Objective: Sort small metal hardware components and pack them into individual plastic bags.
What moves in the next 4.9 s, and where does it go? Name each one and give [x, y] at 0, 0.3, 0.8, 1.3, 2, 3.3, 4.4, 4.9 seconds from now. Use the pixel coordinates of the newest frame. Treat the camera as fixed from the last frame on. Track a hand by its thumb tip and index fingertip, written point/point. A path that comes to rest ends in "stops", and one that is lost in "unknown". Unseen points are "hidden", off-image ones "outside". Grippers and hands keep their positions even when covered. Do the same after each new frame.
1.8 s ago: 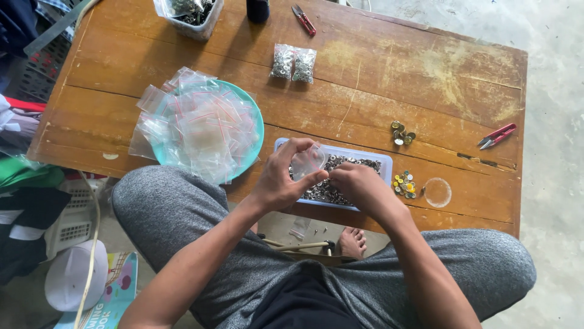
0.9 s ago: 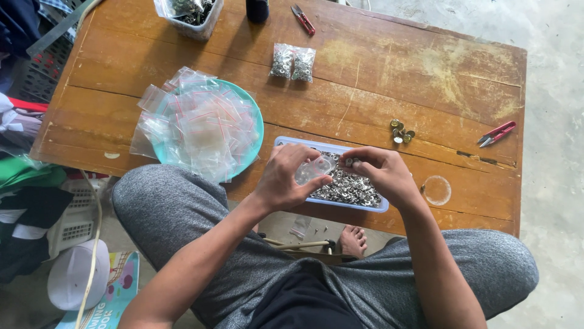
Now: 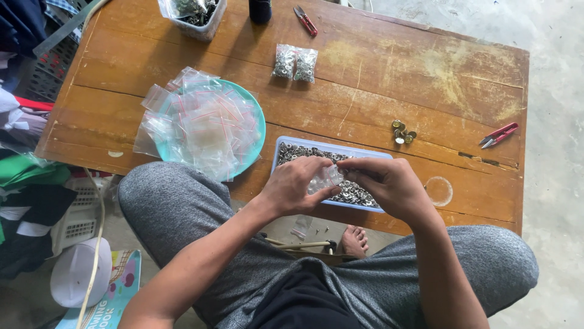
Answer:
small clear zip bag: [325, 179] [325, 179] [327, 179] [326, 179] [324, 173] [321, 167] [321, 175] [325, 174]
left hand: [340, 189]/[332, 165] [339, 188]/[332, 164] [342, 191]/[335, 164] [342, 190]/[335, 164] [339, 179]/[338, 165] [334, 177]/[328, 154] [332, 186]/[324, 162] [337, 186]/[329, 161]
right hand: [347, 178]/[339, 164] [350, 174]/[341, 163] [356, 168]/[342, 161] [358, 171]/[344, 167] [361, 158]/[346, 150] [346, 170]/[337, 160] [352, 169]/[345, 154] [353, 169]/[338, 157]

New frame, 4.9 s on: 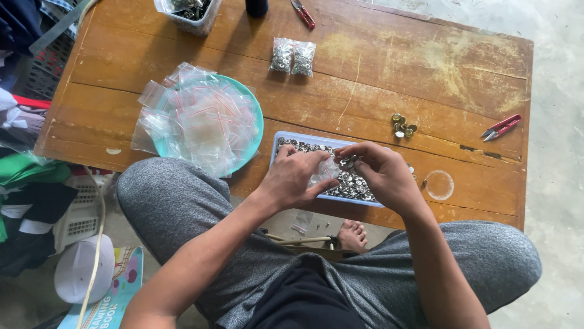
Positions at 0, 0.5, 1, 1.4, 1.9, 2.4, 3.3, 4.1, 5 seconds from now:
small clear zip bag: [325, 171] [327, 169] [327, 169] [327, 169] [317, 166] [306, 160] [310, 163] [323, 171] [324, 170]
left hand: [337, 182]/[328, 157] [339, 180]/[327, 158] [340, 181]/[330, 160] [341, 181]/[330, 159] [335, 177]/[327, 151] [321, 171]/[311, 142] [325, 173]/[313, 148] [337, 182]/[326, 157] [335, 183]/[326, 158]
right hand: [353, 165]/[338, 153] [349, 160]/[339, 149] [349, 160]/[340, 146] [346, 162]/[335, 146] [348, 154]/[341, 139] [319, 172]/[333, 157] [349, 169]/[341, 157] [343, 173]/[335, 158] [341, 167]/[334, 154]

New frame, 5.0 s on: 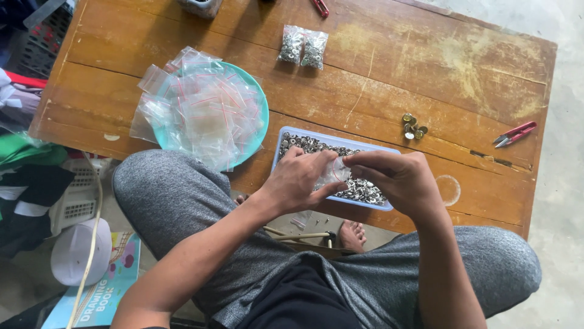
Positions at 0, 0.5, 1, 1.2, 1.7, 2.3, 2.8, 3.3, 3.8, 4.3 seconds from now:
small clear zip bag: [334, 172] [318, 156] [310, 151] [312, 152] [323, 168] [328, 178] stops
pinch of silver snap fasteners: hidden hidden hidden [357, 169] [361, 173] [356, 175] [346, 171] stops
left hand: [346, 186]/[336, 159] [334, 167]/[326, 150] [323, 155]/[319, 147] [324, 158]/[322, 148] [340, 182]/[336, 160] [338, 188]/[334, 164] [343, 191]/[336, 166] stops
right hand: [354, 171]/[347, 157] [320, 170]/[315, 154] [345, 170]/[341, 159] [350, 174]/[344, 162] [365, 174]/[356, 163] [366, 179]/[354, 165] [349, 178]/[345, 166] [349, 182]/[345, 169] [348, 183]/[344, 169] [357, 182]/[346, 170]

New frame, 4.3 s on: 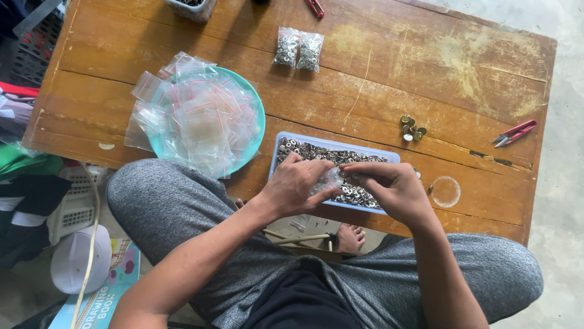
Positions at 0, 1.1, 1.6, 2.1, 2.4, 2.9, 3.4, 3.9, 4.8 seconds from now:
small clear zip bag: [328, 180] [328, 180] [325, 178] [311, 173] [309, 172] [308, 171] [307, 170] [314, 181] [320, 176]
left hand: [340, 192]/[334, 167] [341, 189]/[330, 166] [344, 197]/[332, 169] [340, 176]/[335, 187] [335, 183]/[333, 185] [335, 181]/[338, 177] [334, 183]/[338, 175] [335, 182]/[341, 165] [341, 189]/[324, 175]
right hand: [355, 180]/[343, 169] [343, 184]/[336, 166] [350, 177]/[339, 163] [337, 184]/[335, 160] [337, 190]/[333, 163] [335, 181]/[336, 168] [343, 181]/[340, 168] [341, 177]/[335, 162] [325, 197]/[321, 175]

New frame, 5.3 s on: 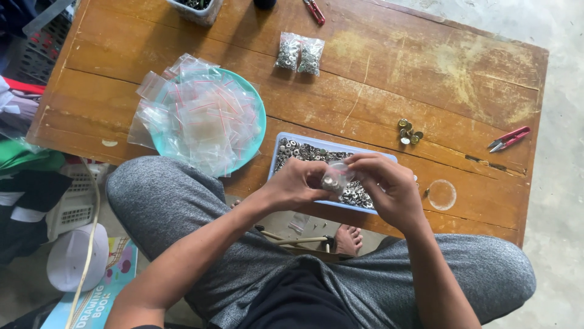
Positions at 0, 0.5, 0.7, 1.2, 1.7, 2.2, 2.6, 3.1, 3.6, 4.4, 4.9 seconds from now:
small clear zip bag: [336, 178] [332, 178] [333, 176] [335, 172] [333, 172] [332, 170] [336, 172] [317, 163] [310, 156] stops
left hand: [339, 199]/[339, 182] [331, 194]/[336, 180] [331, 197]/[339, 178] [334, 189]/[338, 173] [334, 186]/[328, 183] [335, 182]/[335, 178] [338, 189]/[337, 184] [335, 180]/[329, 166] [329, 163]/[324, 156] stops
right hand: [356, 171]/[349, 167] [348, 179]/[345, 178] [351, 177]/[347, 176] [356, 171]/[351, 170] [352, 174]/[349, 175] [351, 173]/[348, 173] [351, 179]/[350, 178] [359, 164]/[356, 159] [320, 189]/[313, 183] [364, 172]/[355, 161] [336, 186]/[327, 170]

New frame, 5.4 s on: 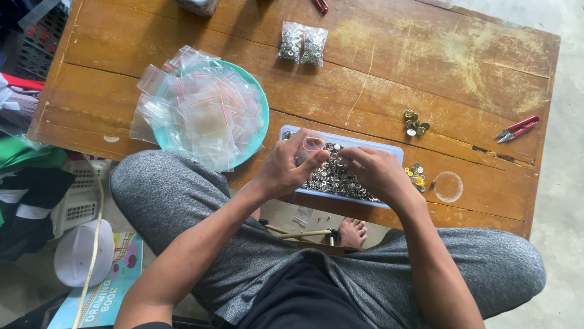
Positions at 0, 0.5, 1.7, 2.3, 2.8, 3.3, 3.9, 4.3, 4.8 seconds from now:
small clear zip bag: [310, 149] [310, 149] [311, 151] [320, 164] [327, 169] [326, 171] [326, 167] [322, 145] [314, 141]
left hand: [328, 154]/[322, 150] [329, 151]/[322, 150] [328, 153]/[321, 150] [335, 172]/[328, 159] [336, 178]/[328, 165] [335, 179]/[327, 168] [338, 178]/[333, 164] [332, 170]/[329, 139] [331, 159]/[326, 134]
right hand: [349, 165]/[337, 156] [362, 163]/[361, 155] [351, 166]/[342, 157] [350, 171]/[345, 157] [360, 176]/[346, 161] [347, 177]/[338, 160] [358, 167]/[356, 153] [352, 169]/[349, 156] [347, 174]/[338, 166]

